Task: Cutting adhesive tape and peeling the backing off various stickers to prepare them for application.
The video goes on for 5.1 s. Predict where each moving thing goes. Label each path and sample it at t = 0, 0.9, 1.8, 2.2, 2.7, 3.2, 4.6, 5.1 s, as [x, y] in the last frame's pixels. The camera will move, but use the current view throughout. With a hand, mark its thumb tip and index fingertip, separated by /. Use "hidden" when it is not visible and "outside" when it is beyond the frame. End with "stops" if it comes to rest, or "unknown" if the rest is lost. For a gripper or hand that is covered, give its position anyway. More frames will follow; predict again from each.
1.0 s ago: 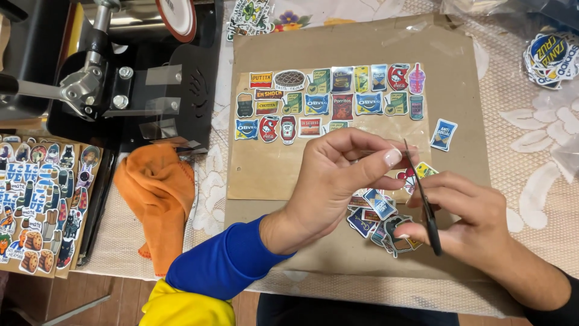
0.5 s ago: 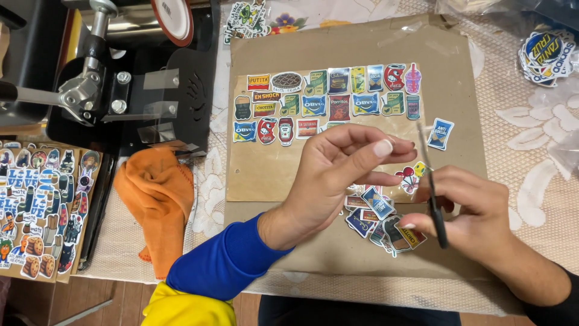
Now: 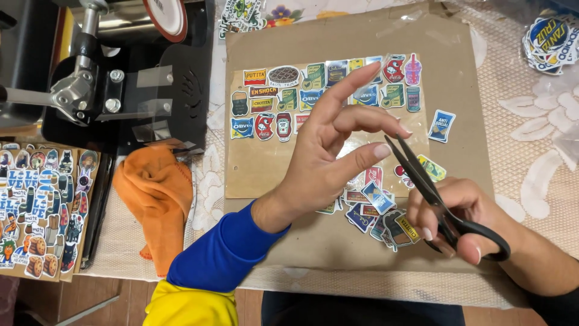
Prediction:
black-handled scissors: [439, 206] [500, 107] [493, 111] stops
pink drink cup sticker: hidden [361, 170] [352, 167] [336, 166] [329, 183] [334, 188] [355, 123] [355, 127]
left hand: [388, 148]/[372, 68] [338, 124]/[289, 28] [272, 135]/[239, 98] [315, 191]/[317, 184] [336, 216]/[334, 213] [343, 214]/[351, 219] [320, 175]/[302, 130] [318, 171]/[309, 130]
right hand: [475, 254]/[432, 242] [480, 141]/[492, 109] [361, 169]/[364, 155] [367, 192]/[360, 191] [370, 216]/[358, 211] [366, 224]/[359, 216] [364, 118]/[360, 88] [360, 130]/[362, 114]

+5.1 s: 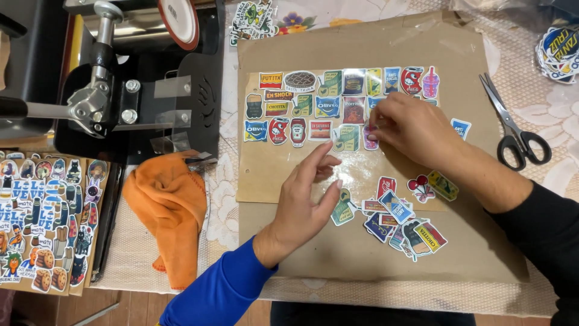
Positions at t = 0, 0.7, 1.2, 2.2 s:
black-handled scissors: [506, 119] [506, 119] [506, 119] [515, 126]
strip of clear adhesive tape: hidden [375, 198] [381, 195] [393, 180]
left hand: [336, 184]/[328, 143] [372, 213]/[379, 194] [378, 217]/[380, 185] [387, 190]/[388, 178]
right hand: [374, 140]/[376, 124] [392, 202]/[391, 196] [396, 196]/[395, 199] [519, 153]/[530, 139]

